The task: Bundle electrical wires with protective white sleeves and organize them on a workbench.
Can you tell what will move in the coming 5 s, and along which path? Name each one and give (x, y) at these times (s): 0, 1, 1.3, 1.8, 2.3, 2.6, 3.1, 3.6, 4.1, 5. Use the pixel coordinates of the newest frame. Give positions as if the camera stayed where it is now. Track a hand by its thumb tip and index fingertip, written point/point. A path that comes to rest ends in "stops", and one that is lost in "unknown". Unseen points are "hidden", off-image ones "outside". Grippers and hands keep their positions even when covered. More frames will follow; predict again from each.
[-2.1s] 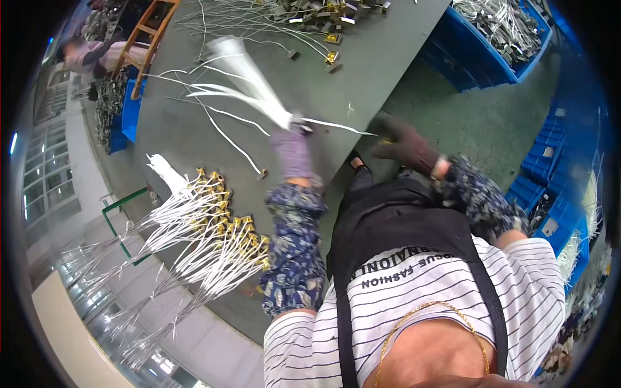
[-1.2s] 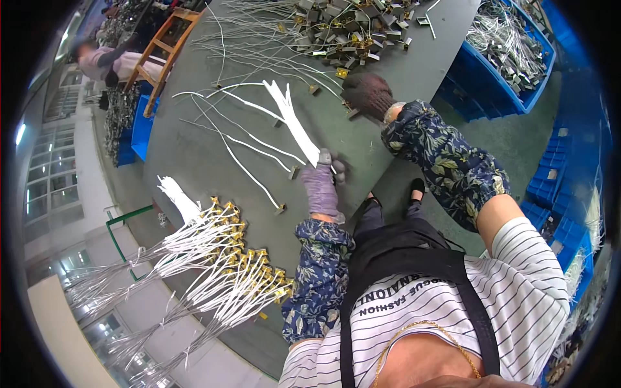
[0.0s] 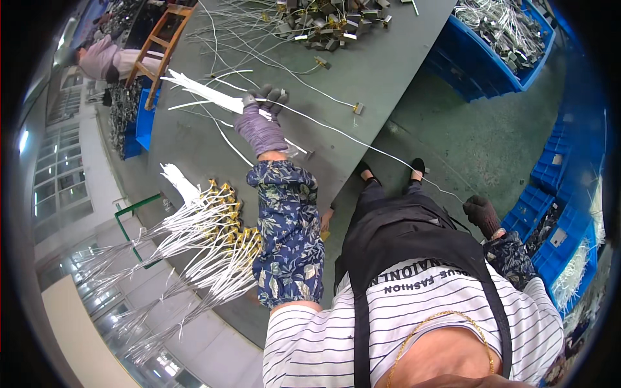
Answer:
handful of white sleeves: (213, 95) (230, 123) (281, 116) (222, 107) (309, 110) (201, 157) (214, 159) (242, 127) (291, 116) (234, 118)
wire with metal connector: (369, 146) (255, 133) hidden hidden hidden hidden hidden hidden hidden hidden
wire with metal connector: (281, 67) (272, 69) (305, 71) (350, 149) (395, 173) (342, 172) (341, 173) (350, 166) (271, 143) hidden
left hand: (248, 95)/(255, 93) (252, 139)/(262, 145) (312, 130)/(318, 127) (256, 102)/(265, 99) (346, 142)/(347, 138) (231, 150)/(239, 143) (236, 154)/(240, 151) (299, 157)/(300, 152) (307, 149)/(307, 151) (271, 114)/(280, 111)
right hand: (466, 205)/(467, 208) (327, 136)/(329, 111) (373, 128)/(376, 126) (464, 224)/(465, 225) (448, 206)/(448, 203) (453, 207)/(454, 200) (450, 201)/(452, 200) (445, 196)/(449, 197) (348, 163)/(346, 148) (452, 205)/(453, 204)

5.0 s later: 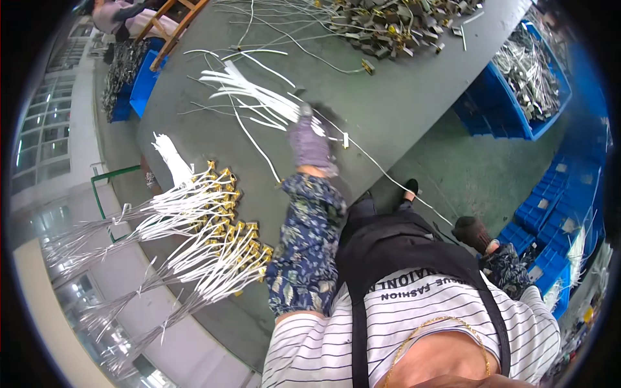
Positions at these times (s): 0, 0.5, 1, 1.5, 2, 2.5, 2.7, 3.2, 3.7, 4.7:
handful of white sleeves: (262, 98) (211, 101) (214, 123) (295, 114) (276, 108) (269, 113) (314, 85) (226, 93) (244, 119) (233, 143)
wire with metal connector: (378, 166) (378, 170) (376, 175) (386, 178) (276, 123) hidden hidden hidden hidden hidden
wire with metal connector: (301, 48) (301, 48) (301, 48) (301, 48) (301, 48) (294, 46) (386, 157) (384, 174) (351, 157) hidden
left hand: (306, 105)/(314, 104) (252, 91)/(257, 90) (254, 115)/(261, 111) (338, 143)/(337, 144) (313, 132)/(310, 139) (300, 127)/(309, 125) (344, 114)/(351, 116) (260, 91)/(270, 90) (296, 134)/(304, 130) (258, 149)/(269, 156)
right hand: (452, 231)/(453, 230) (459, 232)/(461, 230) (463, 229)/(467, 228) (452, 224)/(456, 221) (385, 166)/(384, 151) (372, 98)/(374, 96) (442, 216)/(442, 214) (462, 229)/(463, 231) (441, 202)/(440, 200) (235, 52)/(239, 46)

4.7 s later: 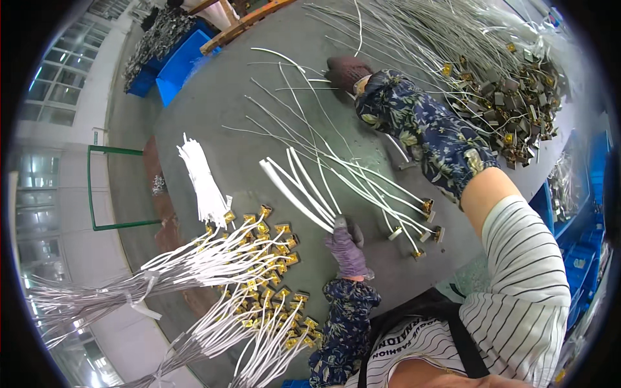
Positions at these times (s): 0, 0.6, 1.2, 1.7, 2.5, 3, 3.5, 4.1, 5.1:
handful of white sleeves: (304, 195) (407, 154) (364, 142) (370, 176) (434, 185) (405, 179) (420, 180) (464, 156) (425, 160)
wire with metal connector: (358, 29) (424, 185) (465, 267) (459, 271) (463, 260) (407, 207) hidden hidden hidden
wire with metal connector: hidden hidden hidden hidden hidden hidden (531, 136) (488, 263) (465, 242)
left hand: (338, 215)/(347, 226) (426, 178)/(436, 185) (406, 154)/(404, 151) (411, 185)/(414, 182) (442, 227)/(442, 229) (417, 213)/(416, 225) (440, 202)/(445, 204) (475, 175)/(477, 177) (466, 207)/(455, 208)
right hand: (327, 76)/(331, 71) (439, 246)/(438, 235) (491, 308)/(488, 311) (491, 306)/(489, 307) (490, 298)/(487, 303) (459, 257)/(459, 231) (500, 210)/(502, 194) (491, 331)/(490, 330) (494, 300)/(493, 293)

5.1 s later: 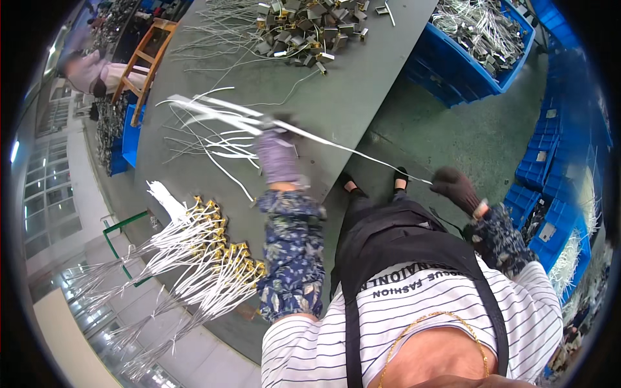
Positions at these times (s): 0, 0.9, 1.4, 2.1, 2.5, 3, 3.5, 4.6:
handful of white sleeves: (225, 116) (245, 126) (201, 127) (224, 135) (181, 144) (189, 164) (206, 156) (305, 92)
wire with metal connector: hidden (264, 113) (354, 161) (348, 162) (345, 165) (341, 172) (314, 161) hidden
left hand: (296, 118)/(296, 123) (274, 124)/(288, 116) (237, 118)/(245, 112) (256, 134)/(269, 125) (217, 138)/(225, 130) (211, 156)/(220, 145) (252, 153)/(267, 146) (333, 115)/(346, 118)
right hand: (432, 186)/(433, 180) (345, 156)/(349, 150) (453, 214)/(454, 212) (444, 211)/(445, 207) (452, 209)/(455, 209) (450, 210)/(453, 211) (402, 188)/(403, 184) (443, 215)/(446, 215)

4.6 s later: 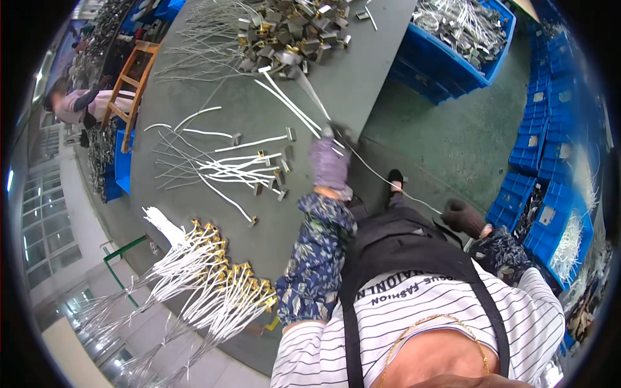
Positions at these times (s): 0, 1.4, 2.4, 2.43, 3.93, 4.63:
handful of white sleeves: (293, 107) (237, 134) (252, 91) (242, 92) hidden hidden
thick bundle of white sleeves: (166, 226) (166, 226) (166, 226) (166, 226) (166, 226) (160, 206)
wire with metal connector: (374, 173) (224, 149) hidden hidden hidden hidden
wire with metal connector: hidden hidden (378, 166) (377, 168) (238, 121) (238, 121)
left hand: (324, 128)/(337, 129) (255, 158)/(261, 165) (300, 108)/(306, 101) (293, 107)/(299, 101) (250, 147)/(254, 148) (158, 193)/(150, 193)
right hand: (442, 215)/(445, 214) (311, 154)/(309, 114) (458, 227)/(461, 225) (458, 226)/(461, 225) (318, 162)/(314, 141) (329, 124)/(325, 115)

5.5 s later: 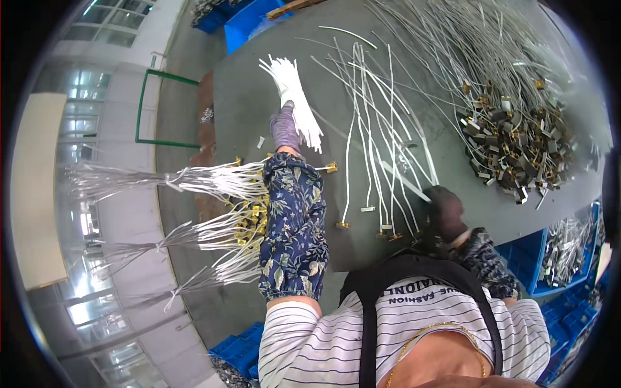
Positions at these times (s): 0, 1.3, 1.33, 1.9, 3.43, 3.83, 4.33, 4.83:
thick bundle of white sleeves: (294, 102) (315, 116) (315, 116) (315, 117) (302, 111) stops
small bunch of white sleeves: hidden hidden hidden hidden (320, 98) (335, 106) (349, 107) (358, 102)
left hand: (294, 102)/(289, 109) (332, 144)/(326, 145) (333, 146)/(326, 147) (318, 149)/(316, 151) (350, 121)/(348, 125) (357, 138)/(353, 137) (369, 138)/(362, 130) (380, 160)/(369, 144)
right hand: (423, 204)/(424, 195) (318, 132)/(318, 125) (319, 132)/(319, 126) (314, 126)/(317, 124) (362, 125)/(362, 127) (360, 158)/(364, 155) (371, 172)/(378, 155) (379, 166)/(384, 153)

